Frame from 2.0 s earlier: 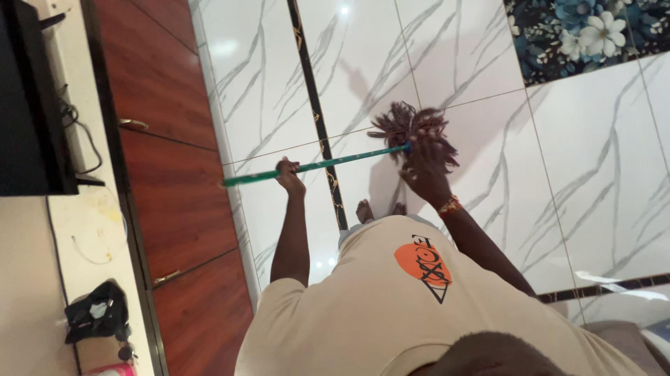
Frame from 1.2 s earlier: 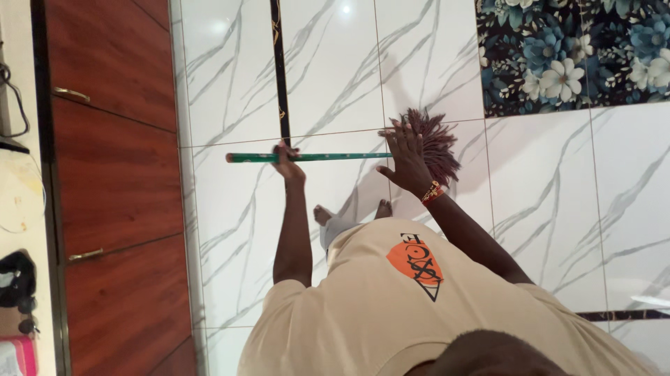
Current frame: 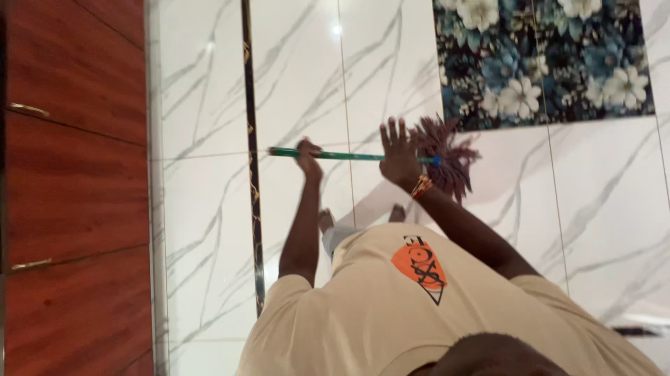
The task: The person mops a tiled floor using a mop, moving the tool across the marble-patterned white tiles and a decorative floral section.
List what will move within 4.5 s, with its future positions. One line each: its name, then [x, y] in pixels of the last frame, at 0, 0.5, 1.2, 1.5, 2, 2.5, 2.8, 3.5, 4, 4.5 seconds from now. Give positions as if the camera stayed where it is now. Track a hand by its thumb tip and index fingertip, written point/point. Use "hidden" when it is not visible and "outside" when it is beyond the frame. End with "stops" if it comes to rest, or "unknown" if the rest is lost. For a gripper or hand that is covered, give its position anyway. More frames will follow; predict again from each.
string mop with green handle: [368, 158] [349, 147] [423, 162] [483, 149] [371, 143] [402, 155] [499, 151] [415, 150] [510, 156] [565, 146]
left hand: [299, 132]/[302, 138] [277, 118]/[281, 130] [347, 157]/[351, 160] [411, 134]/[415, 143] [294, 101]/[302, 115] [317, 132]/[323, 140] [419, 142]/[422, 137] [343, 118]/[343, 112] [431, 136]/[434, 133] [489, 128]/[489, 128]
right hand: [384, 156]/[385, 123] [425, 159]/[435, 125] [452, 160]/[460, 124] [488, 151]/[500, 115] [506, 152]/[520, 116] [513, 155]/[527, 118] [517, 154]/[535, 120] [550, 151]/[567, 118] [554, 153]/[571, 118] [567, 150]/[591, 116]

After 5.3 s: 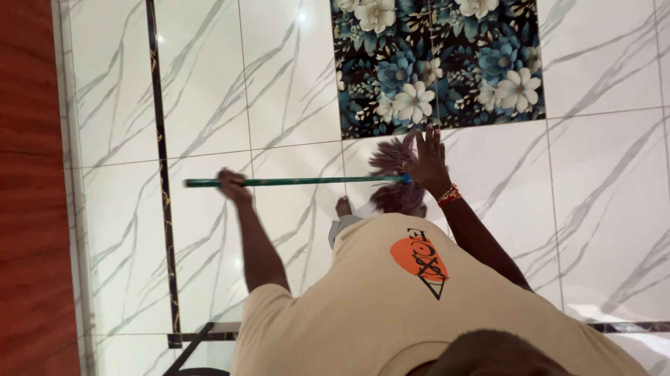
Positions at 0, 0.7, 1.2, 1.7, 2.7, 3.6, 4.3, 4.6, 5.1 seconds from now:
string mop with green handle: [317, 181] [388, 171] [356, 172] [434, 168] [445, 167] [469, 172] [573, 178] [602, 188] [526, 207]
left hand: [222, 168]/[226, 174] [296, 161]/[299, 168] [268, 165]/[263, 162] [368, 160]/[375, 170] [361, 170]/[372, 166] [373, 153]/[376, 155] [495, 177]/[494, 175] [507, 174]/[518, 182] [425, 201]/[438, 210]
right hand: [405, 166]/[419, 131] [431, 168]/[446, 132] [424, 170]/[437, 129] [436, 169]/[448, 128] [461, 172]/[477, 135] [551, 178]/[571, 142] [572, 196]/[593, 158] [598, 201]/[621, 163] [634, 207]/[658, 174]

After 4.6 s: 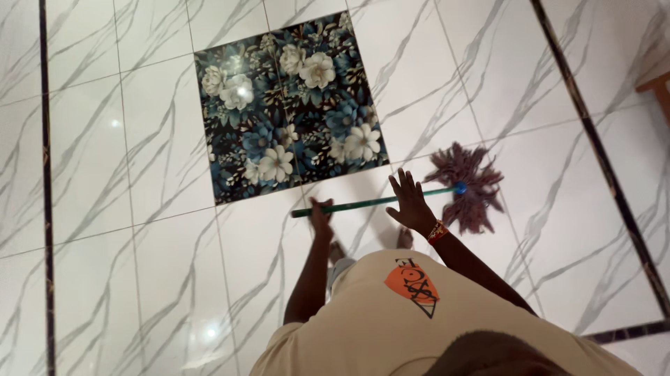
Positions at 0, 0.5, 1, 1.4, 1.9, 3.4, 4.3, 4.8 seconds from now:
string mop with green handle: [390, 200] [332, 222] [413, 200] [427, 192] [384, 190] [485, 163] [457, 181] [528, 177]
left hand: [310, 194]/[323, 201] [222, 222]/[237, 230] [334, 204]/[336, 203] [349, 190]/[357, 194] [281, 192]/[292, 200] [407, 157]/[413, 166] [362, 174]/[369, 176] [463, 188]/[467, 185]
right hand: [387, 211]/[392, 176] [411, 213]/[414, 182] [417, 206]/[425, 173] [427, 197]/[437, 164] [455, 189]/[462, 156] [481, 183]/[493, 150] [513, 189]/[524, 156] [518, 190]/[531, 157]

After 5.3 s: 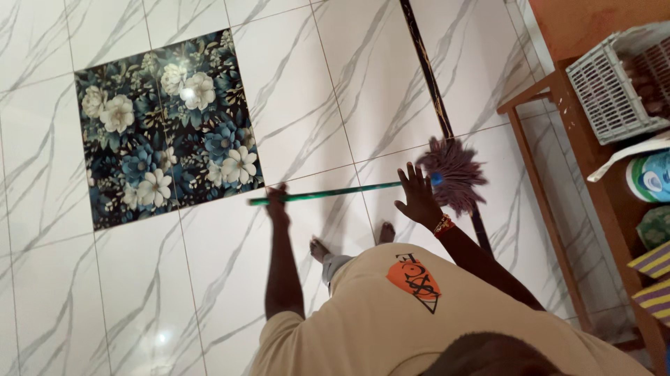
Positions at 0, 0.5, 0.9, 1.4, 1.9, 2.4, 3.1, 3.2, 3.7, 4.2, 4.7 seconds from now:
string mop with green handle: [362, 188] [363, 190] [435, 173] [408, 187] [451, 177] [493, 169] [413, 197] [427, 194] [469, 185] [416, 210] [491, 183]
left hand: [268, 184]/[276, 184] [266, 190]/[274, 194] [369, 179]/[372, 179] [307, 183]/[310, 182] [358, 188]/[366, 191] [417, 173]/[423, 179] [309, 212]/[318, 216] [328, 207]/[338, 206] [380, 202]/[385, 204] [316, 226]/[325, 230] [420, 191]/[422, 192]
right hand: [395, 203]/[401, 169] [398, 203]/[405, 170] [413, 199]/[426, 167] [454, 197]/[466, 164] [479, 194]/[488, 160] [490, 187]/[505, 154] [483, 188]/[497, 155] [479, 189]/[492, 156] [478, 200]/[491, 166] [477, 205]/[487, 170] [471, 203]/[484, 169]

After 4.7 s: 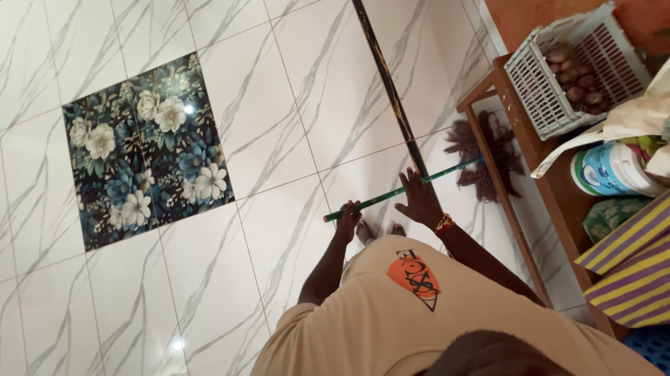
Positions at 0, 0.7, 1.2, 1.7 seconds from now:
string mop with green handle: [417, 185] [379, 192] [399, 189] [353, 205]
left hand: [350, 198]/[354, 198] [294, 208]/[300, 206] [322, 193]/[328, 193] [256, 212]/[263, 222]
right hand: [396, 206]/[403, 172] [396, 204]/[407, 172] [392, 206]/[402, 174] [408, 205]/[416, 170]

